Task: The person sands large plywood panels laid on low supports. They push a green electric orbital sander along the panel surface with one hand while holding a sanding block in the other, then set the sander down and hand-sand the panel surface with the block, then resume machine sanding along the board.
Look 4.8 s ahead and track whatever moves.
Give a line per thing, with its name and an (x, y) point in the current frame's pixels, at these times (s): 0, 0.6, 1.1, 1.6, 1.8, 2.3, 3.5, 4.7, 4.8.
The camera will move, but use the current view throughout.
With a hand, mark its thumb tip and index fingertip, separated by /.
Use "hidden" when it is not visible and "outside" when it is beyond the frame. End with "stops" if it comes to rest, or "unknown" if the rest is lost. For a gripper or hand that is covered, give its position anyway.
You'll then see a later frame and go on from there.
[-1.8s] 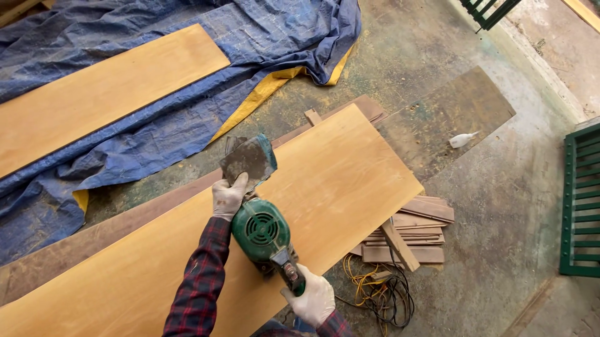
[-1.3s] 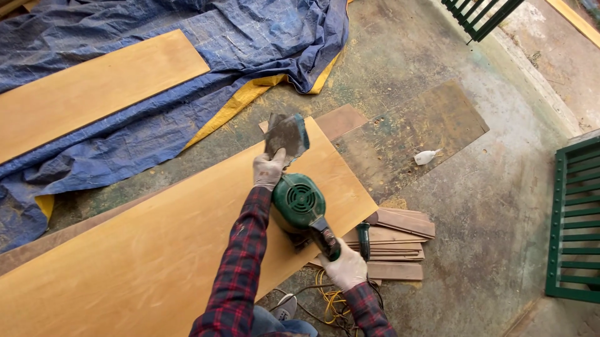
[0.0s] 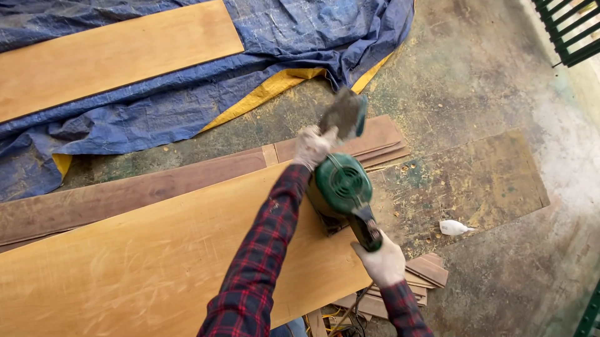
green electric orbital sander: (341, 192) (339, 191) (385, 272) (354, 232) (330, 206) (306, 200) (296, 213) (318, 286) (323, 297)
dark gray sanding block: (341, 115) (341, 114) (394, 198) (364, 168) (341, 140) (312, 128) (304, 140) (320, 208) (324, 219)
blue-edged folded sandpaper: (359, 116) (358, 116) (410, 198) (365, 164) (349, 151) (325, 136) (319, 142) (335, 211) (338, 224)
left hand: (334, 130)/(322, 144) (335, 130)/(325, 143) (385, 213)/(377, 221) (355, 177)/(348, 179) (331, 149)/(325, 156) (305, 138)/(297, 146) (296, 152)/(285, 164) (314, 222)/(305, 226) (317, 233)/(308, 238)
right hand: (353, 243)/(365, 237) (348, 247)/(359, 236) (390, 323)/(401, 318) (358, 287)/(371, 286) (334, 261)/(348, 256) (311, 254)/(328, 238) (302, 270)/(320, 251) outside/(342, 325) outside/(345, 336)

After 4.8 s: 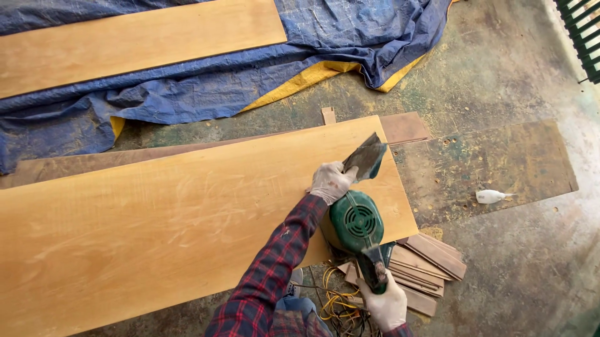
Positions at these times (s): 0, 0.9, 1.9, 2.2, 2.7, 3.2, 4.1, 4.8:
green electric orbital sander: (356, 229) (306, 128) (343, 237) (345, 230) (307, 157) (292, 139) (326, 246) (288, 137)
dark gray sanding block: (364, 158) (317, 62) (351, 165) (357, 158) (317, 88) (300, 71) (337, 173) (297, 69)
blue-edged folded sandpaper: (377, 163) (331, 65) (365, 165) (373, 158) (334, 90) (316, 73) (354, 173) (312, 72)
left hand: (357, 169)/(347, 177) (310, 72)/(303, 83) (343, 176)/(334, 184) (350, 169)/(339, 177) (311, 102)/(298, 113) (292, 84)/(283, 95) (329, 184)/(318, 191) (290, 81)/(282, 93)
right hand: (359, 280)/(373, 269) (307, 174)/(327, 163) (346, 288)/(363, 274) (345, 281)/(362, 267) (312, 205)/(331, 192) (295, 187)/(315, 173) (328, 301)/(344, 287) (285, 187)/(306, 173)

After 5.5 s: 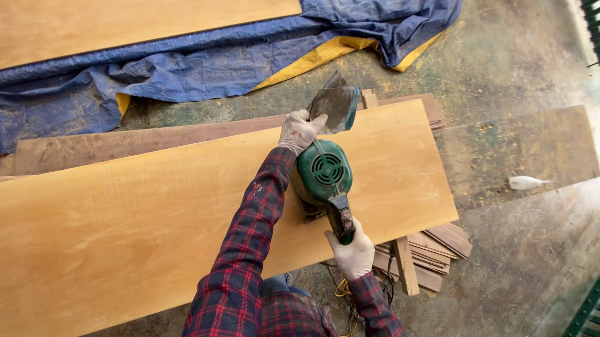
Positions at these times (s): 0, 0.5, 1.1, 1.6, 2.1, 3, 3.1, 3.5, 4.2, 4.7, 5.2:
green electric orbital sander: (323, 179) (331, 195) (312, 159) (317, 148) (307, 174) (286, 186) (288, 184) (269, 188) (181, 200) (184, 224) (239, 194)
dark gray sanding block: (333, 107) (344, 126) (326, 90) (332, 77) (325, 106) (301, 116) (302, 115) (290, 117) (199, 127) (207, 145) (264, 123)
blue-edged folded sandpaper: (352, 109) (362, 130) (344, 97) (351, 83) (341, 113) (317, 121) (319, 119) (307, 122) (218, 134) (229, 149) (284, 129)
left hand: (325, 118)/(309, 130) (337, 135)/(331, 138) (318, 100)/(307, 108) (325, 89)/(312, 98) (315, 116)/(309, 122) (290, 126)/(287, 130) (291, 126)/(284, 132) (277, 129)/(271, 134) (187, 139)/(180, 145) (194, 159)/(188, 167) (251, 134)/(245, 139)
right hand: (328, 233)/(347, 215) (333, 250)/(353, 233) (314, 208)/(335, 194) (319, 197)/(338, 183) (304, 227)/(325, 214) (289, 240)/(311, 222) (292, 237)/(314, 220) (266, 243)/(290, 227) (178, 255)/(204, 239) (177, 286)/(202, 261) (233, 250)/(256, 236)

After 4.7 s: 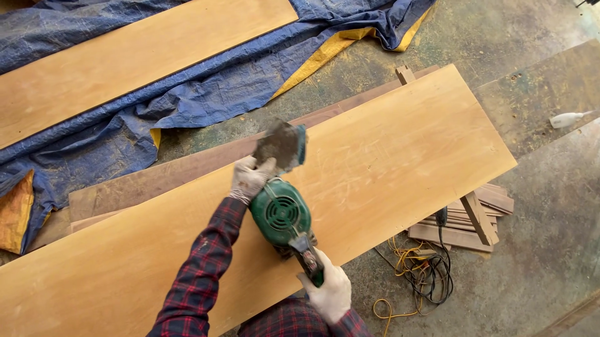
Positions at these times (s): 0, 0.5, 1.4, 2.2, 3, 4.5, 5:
green electric orbital sander: (283, 221) (326, 183) (281, 214) (135, 272) (148, 261) (106, 289) (106, 289)
dark gray sanding block: (279, 146) (333, 111) (277, 148) (99, 209) (105, 202) (371, 298) (324, 241)
blue-edged folded sandpaper: (300, 145) (352, 111) (298, 147) (128, 197) (134, 197) (394, 302) (370, 240)
left hand: (272, 161)/(266, 172) (324, 123)/(316, 131) (270, 162)/(268, 164) (95, 224)/(97, 220) (100, 219)/(102, 217) (365, 310)/(375, 301) (325, 248)/(323, 241)
right hand: (298, 276)/(313, 248) (336, 231)/(353, 213) (290, 279)/(305, 265) outside/(104, 335) outside/(151, 315) (396, 303)/(386, 290) (381, 245)/(380, 221)

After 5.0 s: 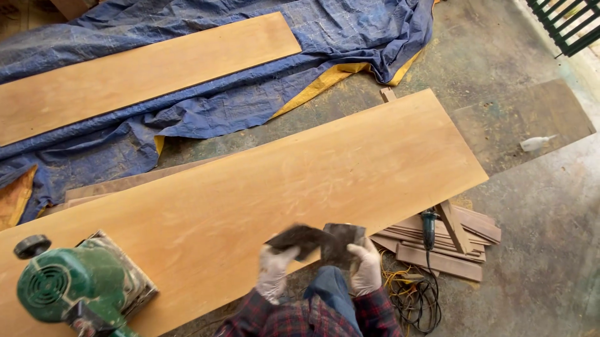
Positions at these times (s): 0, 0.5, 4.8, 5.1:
dark gray sanding block: (296, 241) (277, 219) (282, 221) (280, 213)
blue-edged folded sandpaper: (342, 243) (337, 212) (439, 113) (334, 184)
left hand: (296, 248)/(295, 241) (284, 228)/(281, 204) (293, 224)/(287, 210) (290, 219)/(286, 200)
right hand: (352, 248)/(352, 226) (322, 240)/(327, 208) (393, 141)/(390, 117) (327, 204)/(324, 183)

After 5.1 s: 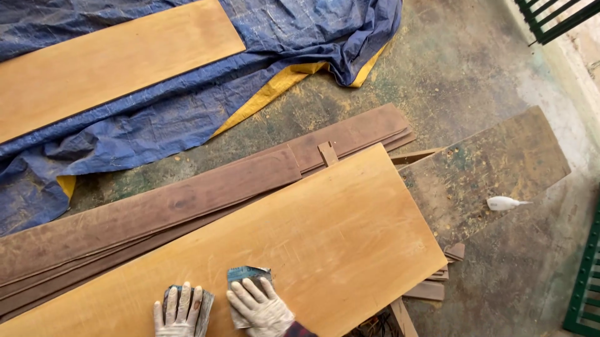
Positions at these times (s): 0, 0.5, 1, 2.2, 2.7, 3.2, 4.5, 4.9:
dark gray sanding block: (188, 308) (201, 304) (193, 333) (161, 292) (238, 313) outside outside outside
blue-edged folded sandpaper: (249, 286) (321, 275) (278, 294) (360, 244) (361, 239) (241, 305) outside (47, 293)
left hand: (204, 310)/(197, 288) (211, 317)/(208, 281) outside/(212, 316) (182, 296)/(159, 280) (238, 328)/(222, 300) outside outside outside
right hand: (237, 316)/(230, 294) (305, 309)/(302, 277) (272, 328)/(259, 303) (338, 255)/(352, 235) (337, 254)/(346, 233) outside/(205, 326) outside (60, 330)/(27, 316)

